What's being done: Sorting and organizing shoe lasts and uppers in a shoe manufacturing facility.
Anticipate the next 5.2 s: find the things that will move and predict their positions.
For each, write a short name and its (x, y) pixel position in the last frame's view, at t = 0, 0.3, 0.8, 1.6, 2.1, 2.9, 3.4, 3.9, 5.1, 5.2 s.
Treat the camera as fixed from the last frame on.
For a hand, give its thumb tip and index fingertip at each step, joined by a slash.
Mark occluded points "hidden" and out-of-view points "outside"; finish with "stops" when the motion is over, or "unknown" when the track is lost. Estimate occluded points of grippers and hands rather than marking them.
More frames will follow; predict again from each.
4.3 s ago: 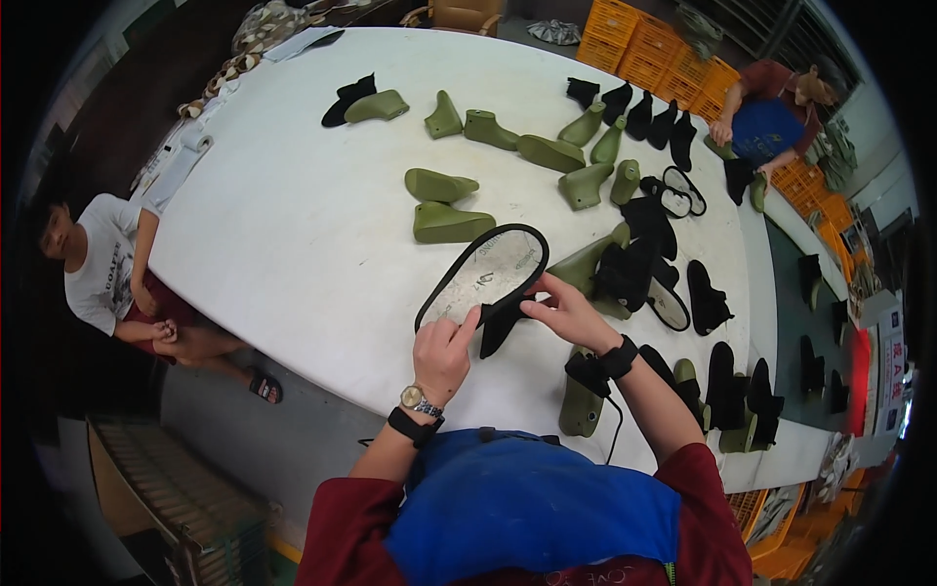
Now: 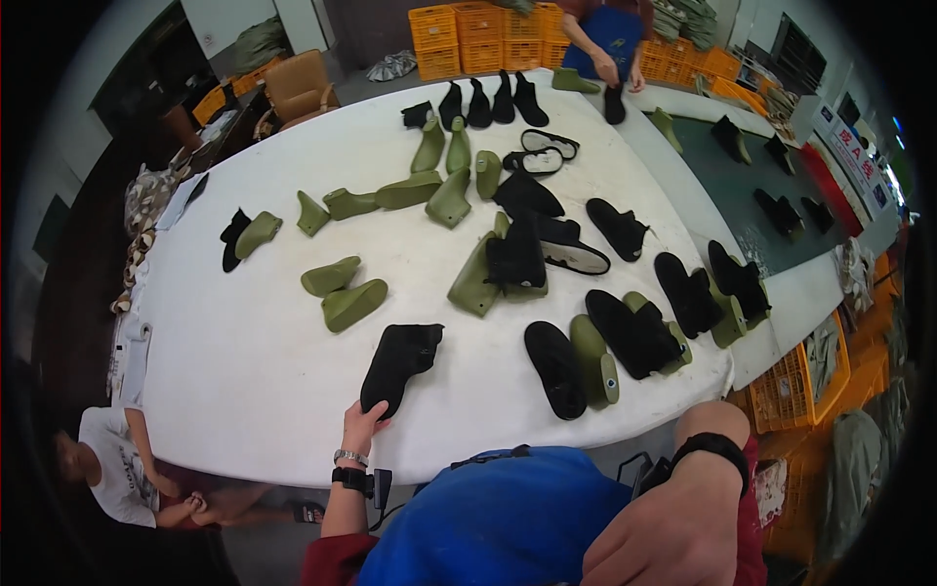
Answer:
small black shoe upper: (398, 366) (352, 389) (340, 388) (343, 378) (311, 349) (303, 340) stops
green shoe last: (474, 278) (474, 278) (474, 278) (474, 278) (474, 278) (478, 261) (414, 256) stops
green shoe last: (488, 173) (488, 173) (488, 173) (488, 173) (488, 173) (488, 173) (488, 173) (475, 184) (465, 377) (467, 375)
left hand: (383, 403)/(380, 398) (326, 418)/(327, 415) (306, 382)/(295, 375) (339, 377)/(325, 358) (293, 348)/(291, 328) (487, 308)/(477, 260) (435, 209)/(428, 183) (467, 182)/(464, 171) (476, 407)/(472, 391) (476, 407)/(472, 391)

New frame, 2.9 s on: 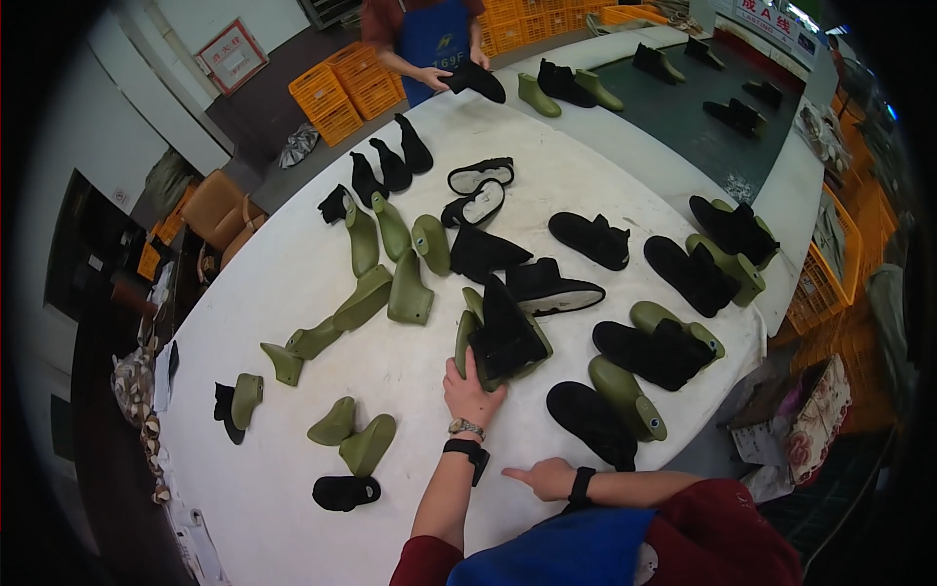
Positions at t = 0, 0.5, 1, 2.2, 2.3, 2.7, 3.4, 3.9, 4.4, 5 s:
green shoe last: (470, 349) (405, 369) stops
green shoe last: (430, 243) (430, 243) (429, 261) (510, 474) (511, 473) (512, 473) (514, 468) (502, 462) (554, 444) (549, 432)
black shoe upper: (590, 240) (590, 240) (590, 240) (589, 243) (588, 240) (586, 224) (547, 426) (486, 497) (520, 465) (516, 464)
left hand: (500, 388)/(469, 349) (401, 313)/(380, 289) (420, 263)/(411, 252) (534, 491)/(523, 477) (534, 492)/(523, 478) (534, 490)/(524, 477) (539, 470)/(514, 450) (498, 504)/(474, 475) (525, 485)/(508, 452) (497, 502)/(491, 486)
right hand: (539, 484)/(506, 472) (530, 484)/(507, 474) (523, 481)/(505, 477) (623, 248)/(615, 231) (615, 250)/(610, 229) (631, 208)/(624, 208) (616, 407)/(603, 399) (516, 506)/(510, 482) (576, 469)/(581, 439) (585, 307)/(595, 294)

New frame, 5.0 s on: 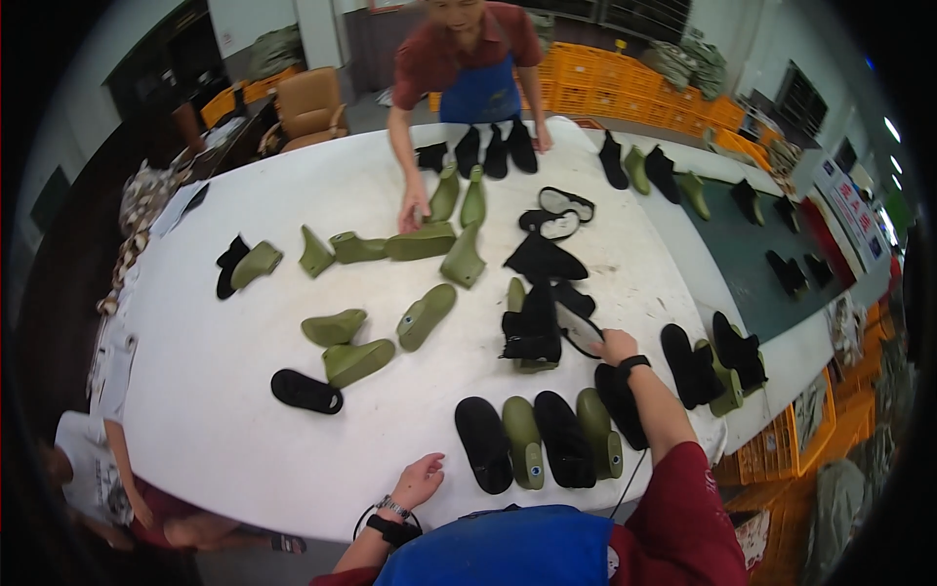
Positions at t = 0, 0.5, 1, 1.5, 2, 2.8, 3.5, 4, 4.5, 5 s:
green shoe last: (426, 316) (426, 316) (426, 316) (426, 316) (366, 278) (409, 307) (432, 467) stops
black shoe upper: (578, 321) (510, 436) (448, 463) (551, 407) (579, 396) (603, 430) (387, 468) (389, 466) (390, 469) (390, 454)
black shoe upper: (531, 325) (531, 325) (531, 325) (531, 325) (531, 325) (531, 325) (531, 325) (531, 325) (532, 326) (697, 308)
left hand: (439, 471)/(439, 456) (427, 440)/(453, 436) (396, 465)/(442, 432) (457, 358)/(455, 325) (344, 260)/(349, 250) (389, 331)/(404, 314) (372, 486)/(349, 427) (374, 472)/(372, 451) (391, 474)/(371, 446) (511, 375)/(520, 335)
right hand: (593, 345)/(605, 341) (586, 443)/(570, 415) (491, 480)/(496, 431) (556, 423)/(582, 378) (584, 405)/(610, 368) (605, 432)/(627, 386) (410, 473)/(408, 424) (489, 483)/(479, 468) (546, 328)/(552, 331) (705, 312)/(689, 304)

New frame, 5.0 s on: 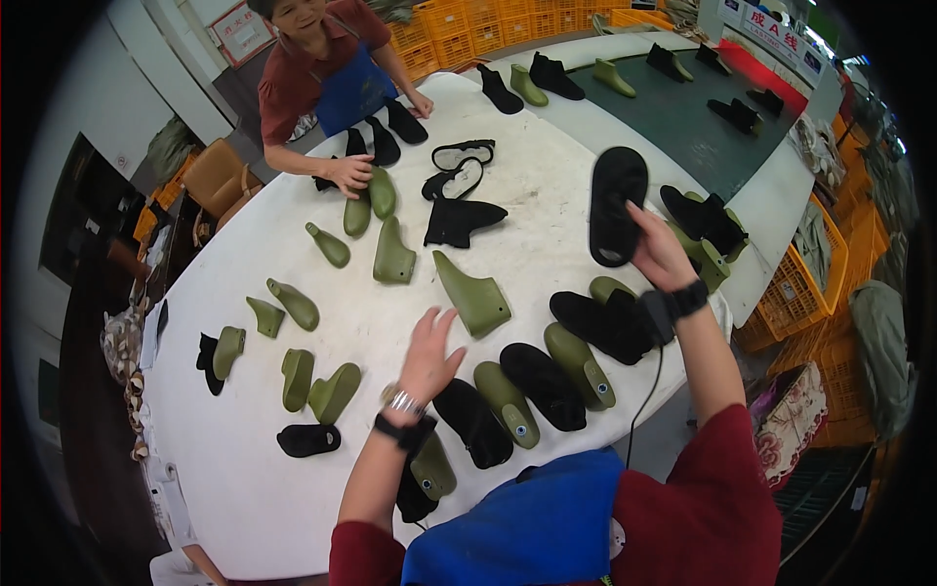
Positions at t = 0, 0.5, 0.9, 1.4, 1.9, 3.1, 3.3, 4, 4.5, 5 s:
black shoe upper: (414, 495) (414, 495) (414, 495) (414, 495) (414, 495) (395, 515) (400, 507) (409, 451) (407, 459) (407, 459)
black shoe upper: (618, 205) (682, 306) (647, 290) (639, 297) (585, 329) (469, 387) (485, 376) (544, 350) (542, 341) (510, 350)
green shoe last: (473, 297) (441, 296) (432, 306) (316, 261) (411, 115) stops
left hand: (461, 352)/(449, 311) (462, 314)/(434, 291) (433, 316)/(410, 316) (293, 273)/(302, 281) (485, 396)/(470, 331) (401, 530)/(352, 520) (410, 526)/(379, 521) (443, 469)/(410, 448) (387, 461)/(367, 452) (376, 412)/(333, 393)
right hand: (632, 205)/(611, 203) (699, 322)/(684, 310) (665, 311)/(648, 291) (656, 318)/(644, 299) (601, 345)/(581, 331) (512, 405)/(500, 388) (529, 394)/(518, 380) (583, 377)/(575, 360) (581, 363)/(572, 344) (553, 364)/(545, 348)

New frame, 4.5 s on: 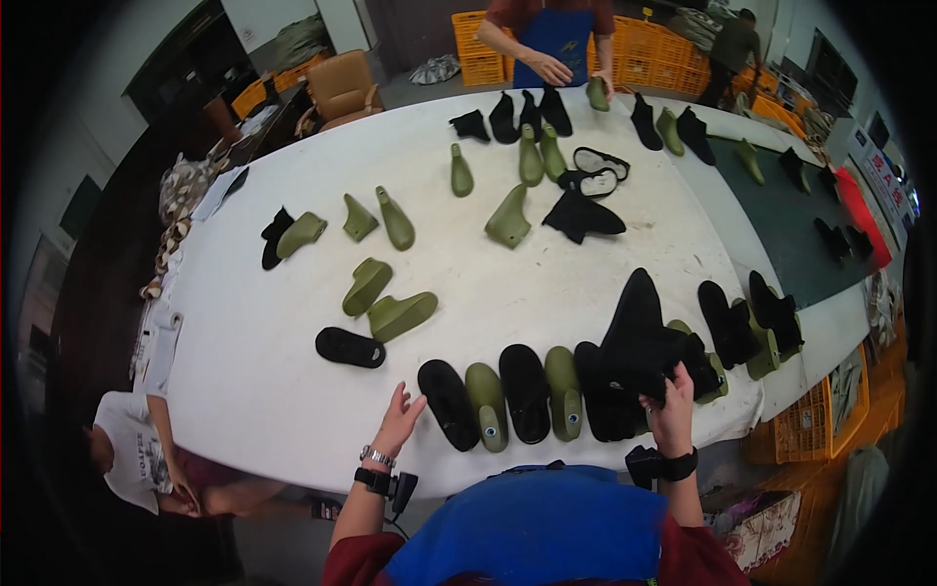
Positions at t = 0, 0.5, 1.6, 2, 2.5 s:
black shoe upper: (640, 338) (614, 335) (613, 324) (607, 324) (598, 331)
green shoe last: (403, 315) (401, 314) (452, 275) (452, 259) (454, 246)
left hand: (425, 399)/(402, 384) (427, 351)/(395, 316) (449, 307)/(453, 278) (454, 275)/(453, 257) (454, 263)/(449, 244)
right hand: (658, 373)/(656, 354) (636, 365)/(633, 349) (630, 357)/(628, 338) (630, 355)/(632, 338) (619, 362)/(618, 343)

